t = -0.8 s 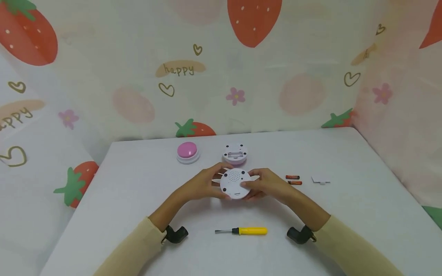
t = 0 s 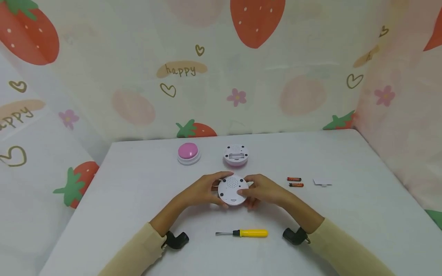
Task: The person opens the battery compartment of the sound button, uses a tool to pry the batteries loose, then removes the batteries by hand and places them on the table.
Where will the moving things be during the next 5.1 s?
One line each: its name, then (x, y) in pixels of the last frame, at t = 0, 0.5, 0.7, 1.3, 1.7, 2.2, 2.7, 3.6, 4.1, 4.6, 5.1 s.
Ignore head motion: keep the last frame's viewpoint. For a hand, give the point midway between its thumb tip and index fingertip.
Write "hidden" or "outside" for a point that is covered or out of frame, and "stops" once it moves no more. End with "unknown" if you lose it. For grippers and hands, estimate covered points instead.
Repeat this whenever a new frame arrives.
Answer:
white battery cover: (233, 197) (233, 198) (233, 197) (232, 199) (229, 197) (228, 197) (231, 198) (229, 192) (236, 182) (265, 182) (292, 187)
right hand: (234, 185) (235, 181) (232, 186) (232, 197) (235, 199) (232, 198) (230, 194) (234, 190) (241, 183) (266, 181) (292, 188)

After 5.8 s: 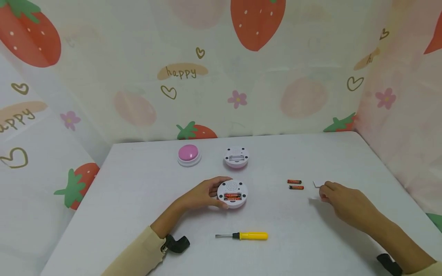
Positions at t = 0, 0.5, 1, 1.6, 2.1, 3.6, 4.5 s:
yellow-handled screwdriver: (244, 235) (244, 235) (244, 235) (244, 235) (244, 235) (255, 200) (256, 183)
right hand: (315, 196) (319, 198) (316, 198) (302, 199) (262, 212) (251, 201) (251, 183)

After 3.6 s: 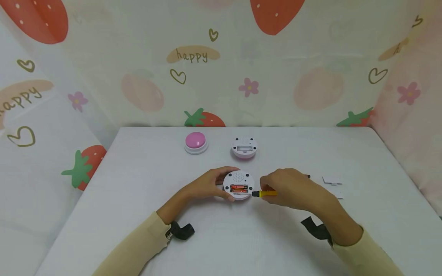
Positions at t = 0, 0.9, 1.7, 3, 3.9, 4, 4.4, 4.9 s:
yellow-handled screwdriver: (262, 194) (264, 177) stops
right hand: (259, 195) (259, 176) (258, 175) (261, 171) stops

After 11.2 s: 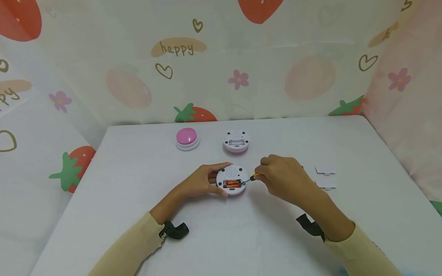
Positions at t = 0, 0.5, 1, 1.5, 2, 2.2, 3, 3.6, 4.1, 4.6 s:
yellow-handled screwdriver: (257, 176) (258, 175) (258, 176) (262, 179) (270, 187) (269, 197) (247, 220) (243, 222) stops
right hand: (252, 176) (253, 175) (253, 175) (259, 181) (266, 188) (263, 196) (245, 217) (240, 218) (238, 214) (241, 185)

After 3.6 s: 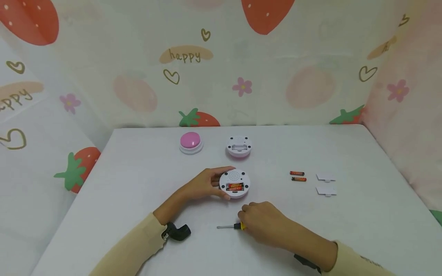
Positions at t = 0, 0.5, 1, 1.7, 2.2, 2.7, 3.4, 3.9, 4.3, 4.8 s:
orange battery: (235, 185) (235, 185) (235, 185) (236, 186) (240, 183) (260, 180) (287, 181) (296, 184) stops
right hand: (242, 222) (240, 217) (244, 189) (238, 183) (242, 181) (261, 179) (287, 179) (296, 181) stops

